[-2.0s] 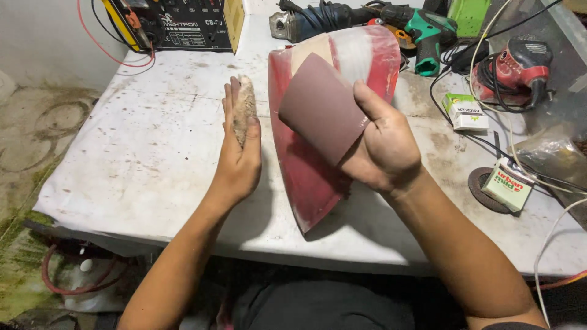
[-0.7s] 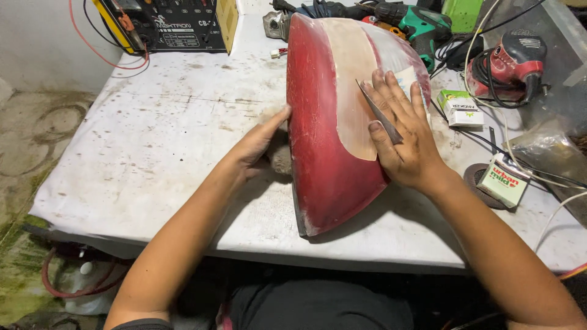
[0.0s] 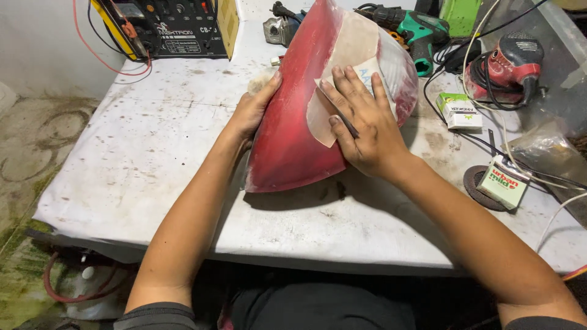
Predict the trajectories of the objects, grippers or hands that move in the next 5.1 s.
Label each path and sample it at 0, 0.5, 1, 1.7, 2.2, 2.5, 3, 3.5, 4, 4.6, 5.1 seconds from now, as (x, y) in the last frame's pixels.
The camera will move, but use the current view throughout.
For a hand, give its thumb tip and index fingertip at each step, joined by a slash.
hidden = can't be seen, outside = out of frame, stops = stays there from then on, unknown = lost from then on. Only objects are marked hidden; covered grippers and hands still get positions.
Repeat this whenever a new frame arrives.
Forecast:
red car tail light: (328, 93) (318, 97) (309, 97) (312, 90) (312, 70) (309, 94) (306, 99) (315, 98) stops
sheet of sandpaper: (358, 93) (369, 87) (414, 73) (389, 78) (391, 81) (388, 80) (390, 81) (396, 80) stops
round wool buffing pad with black backing: (258, 99) (255, 104) (273, 58) (270, 159) (313, 105) (252, 179) (271, 62) (260, 154) (317, 240) (267, 135) (293, 63)
left hand: (297, 68)/(293, 82) (270, 82)/(284, 94) (284, 72)/(290, 44) (255, 197)/(286, 162) (331, 146)/(349, 112) (256, 217)/(263, 174) (275, 65)/(278, 43) (277, 174)/(268, 137) (326, 282)/(336, 237) (280, 163)/(277, 122) (314, 80)/(319, 49)
right hand: (331, 119)/(322, 84) (340, 110)/(337, 69) (385, 88)/(389, 45) (369, 95)/(364, 59) (372, 97)/(367, 63) (369, 95)/(364, 59) (370, 97)/(365, 60) (375, 91)/(372, 55) stops

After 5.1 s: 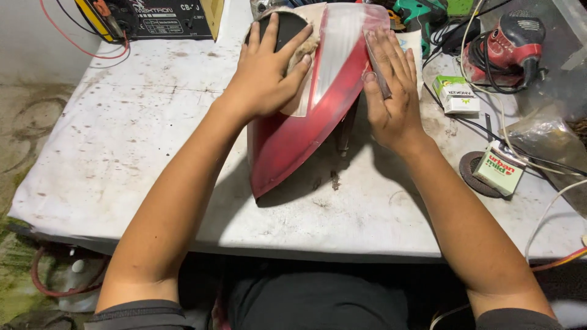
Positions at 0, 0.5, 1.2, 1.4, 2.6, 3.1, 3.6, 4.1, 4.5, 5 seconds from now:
sheet of sandpaper: (394, 62) (398, 61) (394, 60) (396, 61) (381, 67) (362, 80) (360, 90) (348, 122) (361, 109) (323, 154)
round wool buffing pad with black backing: (283, 42) (332, 65) (240, 115) (240, 96) (243, 72) stops
left hand: (306, 61)/(311, 26) (355, 108)/(374, 70) (235, 124)/(247, 93) (251, 83)/(252, 70) (273, 77)/(252, 46) (267, 73)/(258, 57) (284, 89)/(267, 54) (280, 90)/(254, 50) (275, 84)/(259, 51) (279, 88)/(252, 47)
right hand: (371, 75)/(369, 35) (391, 69)/(382, 37) (379, 74)/(377, 34) (375, 77)/(377, 35) (362, 90)/(355, 55) (348, 115)/(327, 98) (335, 128)/(323, 106) (328, 159)/(315, 144) (339, 146)/(326, 128) (323, 186)/(297, 179)

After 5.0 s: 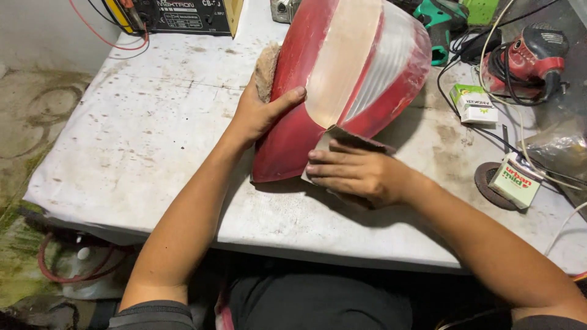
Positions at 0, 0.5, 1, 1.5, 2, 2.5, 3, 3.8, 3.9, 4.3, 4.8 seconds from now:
sheet of sandpaper: (341, 158) (370, 114) (335, 158) (378, 115) (348, 145) (336, 161) (368, 114) (369, 116) (358, 129) (363, 121) (325, 175)
right hand: (340, 190)/(313, 181) (356, 144)/(343, 136) (326, 191)/(318, 182) (364, 140)/(353, 136) (337, 176)/(335, 169) (330, 189)/(323, 180) (353, 142)/(345, 134) (355, 142)/(347, 137) (344, 160)/(338, 153) (348, 148)/(342, 144) (316, 204)/(317, 197)

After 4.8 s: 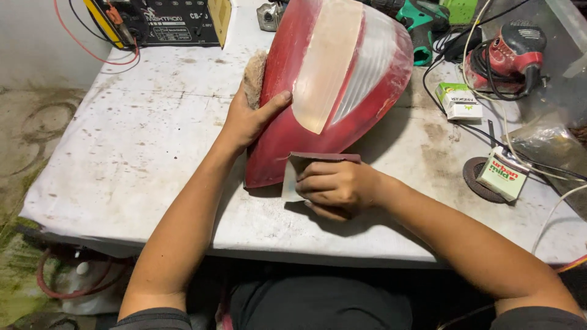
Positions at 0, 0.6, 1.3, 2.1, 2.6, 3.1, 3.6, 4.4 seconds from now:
sheet of sandpaper: (315, 176) (351, 121) (357, 116) (366, 99) (342, 142) (357, 117) (350, 127) (337, 149)
right hand: (307, 205)/(307, 199) (339, 152)/(335, 150) (345, 141)/(339, 139) (341, 129)/(339, 118) (330, 185)/(315, 173) (340, 165)/(329, 151) (339, 179)/(324, 157) (322, 190)/(316, 177)

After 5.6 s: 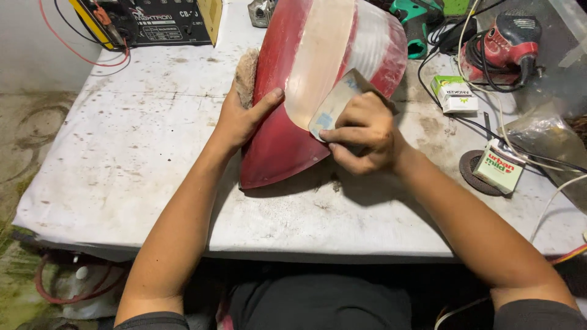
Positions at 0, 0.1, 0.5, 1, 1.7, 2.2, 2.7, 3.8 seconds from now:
sheet of sandpaper: (349, 108) (321, 147) (333, 124) (321, 142) (299, 162) (307, 147) (339, 104) (303, 168)
right hand: (331, 140)/(323, 137) (308, 186)/(297, 174) (310, 156)/(306, 142) (308, 173)/(290, 158) (296, 187)/(274, 177) (302, 176)/(287, 165) (323, 140)/(317, 123) (303, 190)/(281, 186)

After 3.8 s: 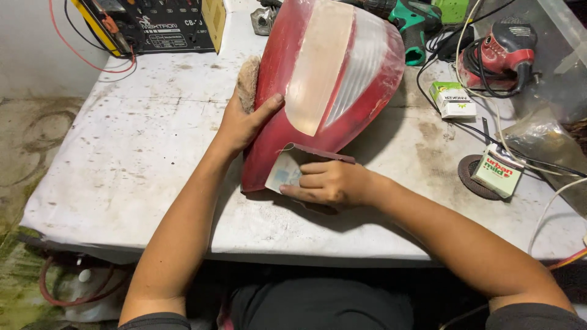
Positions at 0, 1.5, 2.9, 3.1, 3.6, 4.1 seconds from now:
sheet of sandpaper: (304, 171) (327, 116) (299, 170) (345, 99) (348, 100) (342, 101)
right hand: (304, 193)/(282, 189) (315, 147)/(304, 132) (293, 198)/(281, 186) (329, 125)/(323, 116) (331, 130)/(323, 116) (322, 136)/(318, 118)

